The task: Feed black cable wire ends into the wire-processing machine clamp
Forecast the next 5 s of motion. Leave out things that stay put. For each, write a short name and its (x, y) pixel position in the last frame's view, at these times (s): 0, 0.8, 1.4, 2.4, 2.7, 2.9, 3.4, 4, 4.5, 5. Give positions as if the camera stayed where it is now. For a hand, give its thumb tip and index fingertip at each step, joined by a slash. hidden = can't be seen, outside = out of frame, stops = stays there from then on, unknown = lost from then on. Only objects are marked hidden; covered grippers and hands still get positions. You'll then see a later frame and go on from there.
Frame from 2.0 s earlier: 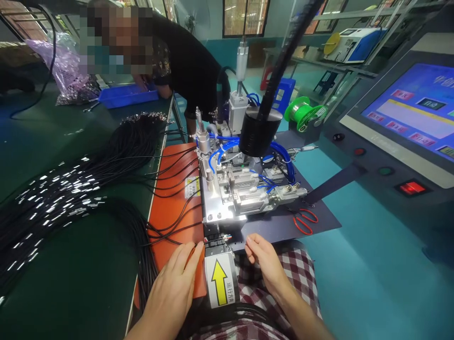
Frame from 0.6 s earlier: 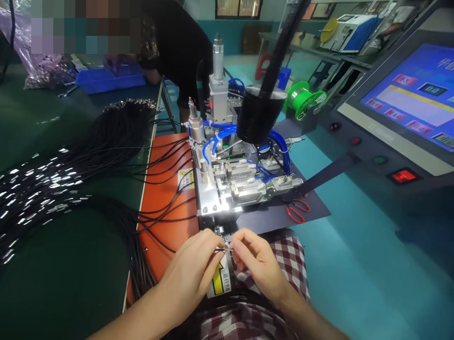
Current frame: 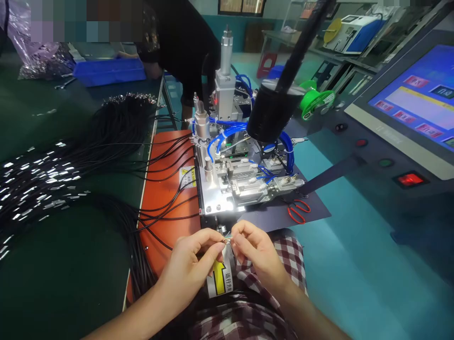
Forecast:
black cable with stripped end: (166, 246) (165, 244) (166, 244) (165, 245) (165, 245) (166, 246) (166, 247) (167, 243) (170, 235) (172, 234)
left hand: (225, 243)/(228, 251) (226, 241)/(224, 244) (227, 246)/(229, 253) (226, 236)/(219, 243) (225, 237)/(219, 245) (225, 237)/(218, 245) (225, 238)/(218, 248) (218, 239)/(220, 237) (210, 236)/(224, 232) (211, 238)/(223, 229)
right hand: (233, 233)/(236, 243) (225, 244)/(228, 250) (227, 242)/(227, 248) (221, 245)/(223, 253) (227, 239)/(226, 242) (225, 241)/(226, 245) (226, 237)/(226, 246) (232, 228)/(235, 240) (229, 224)/(232, 233) (231, 224)/(233, 232)

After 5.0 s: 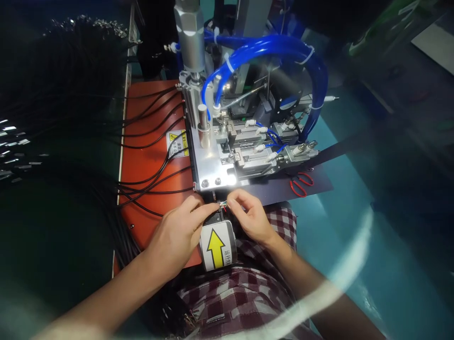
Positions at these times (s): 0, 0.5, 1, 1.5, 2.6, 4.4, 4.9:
black cable with stripped end: (156, 213) (157, 214) (157, 214) (158, 214) (158, 214) (157, 210) (100, 200)
left hand: (205, 216)/(220, 206) (207, 215)/(221, 207) (206, 215)/(221, 207) (207, 216)/(221, 207) (206, 216)/(221, 207) (202, 223)/(216, 208) (167, 117)/(188, 130)
right hand: (229, 200)/(231, 208) (229, 200)/(231, 209) (229, 201)/(231, 209) (229, 200)/(230, 210) (229, 202)/(229, 207) (224, 199)/(228, 210) (152, 124)/(154, 111)

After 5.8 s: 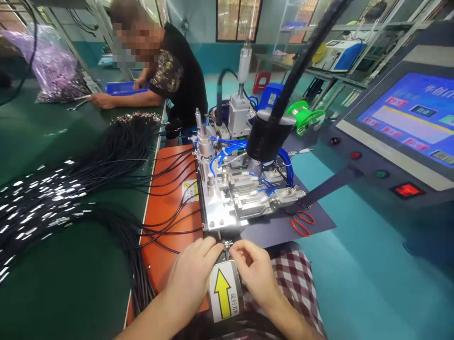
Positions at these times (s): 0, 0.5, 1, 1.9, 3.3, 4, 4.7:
black cable with stripped end: (172, 250) (181, 243) (185, 241) (191, 241) (183, 230) stops
black cable with stripped end: hidden hidden hidden hidden hidden (149, 306) (163, 258)
left hand: (211, 257)/(224, 249) (213, 256)/(225, 248) (214, 256)/(225, 247) (212, 258)/(226, 245) (185, 277)/(197, 251) (153, 303)/(150, 323) (201, 276)/(203, 272)
right hand: (231, 248)/(231, 256) (235, 245)/(235, 253) (238, 237)/(236, 246) (234, 235)/(236, 247) (255, 234)/(252, 246) (262, 239)/(260, 252) (242, 270)/(243, 273)

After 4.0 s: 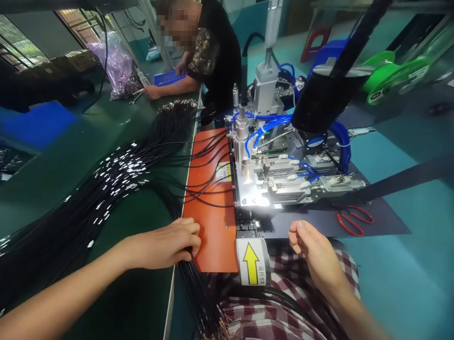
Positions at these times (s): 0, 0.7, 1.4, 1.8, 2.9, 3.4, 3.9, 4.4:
black cable with stripped end: (190, 251) (200, 219) (208, 228) stops
left hand: (193, 250)/(192, 262) (231, 240)/(233, 238) (260, 231)/(263, 239) (258, 231)/(260, 238) (263, 232)/(266, 231) (265, 235)/(261, 241) (267, 242)/(262, 247) (266, 243)/(260, 250)
right hand: (295, 221)/(291, 233) (270, 244)/(271, 246) (273, 224)/(272, 234) (268, 226)/(268, 234) (262, 236)/(263, 243) (267, 228)/(262, 228) (265, 232)/(262, 237) (260, 228)/(265, 238)

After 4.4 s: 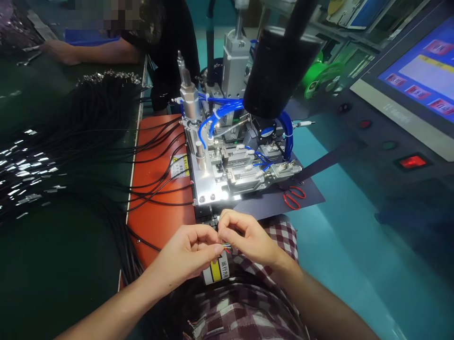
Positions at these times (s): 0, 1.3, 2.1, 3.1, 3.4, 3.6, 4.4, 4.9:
left hand: (227, 245)/(221, 253) (226, 243)/(221, 249) (225, 234)/(217, 244) (223, 235)/(217, 246) (227, 237)/(217, 248) stops

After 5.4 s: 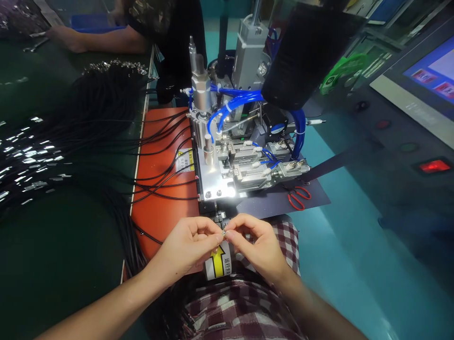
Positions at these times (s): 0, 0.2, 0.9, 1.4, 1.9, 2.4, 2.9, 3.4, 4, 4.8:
black cable with stripped end: (158, 243) (158, 243) (163, 231) (164, 230) (164, 230) (165, 229) (165, 228) stops
left hand: (229, 234)/(223, 243) (228, 234)/(222, 244) (210, 223)/(221, 216) (207, 223)/(222, 215) (209, 224)/(222, 216) (208, 227)/(220, 217) (210, 228)/(219, 216) (210, 227)/(218, 218) (208, 223)/(220, 218) (207, 223)/(218, 218)
right hand: (226, 232)/(228, 235) (226, 230)/(229, 237) (228, 211)/(231, 218) (227, 211)/(231, 218) (227, 211)/(230, 218) (230, 211)/(230, 218) (231, 212)/(230, 218) (230, 212)/(231, 218) (228, 211)/(230, 217) (228, 209)/(230, 214)

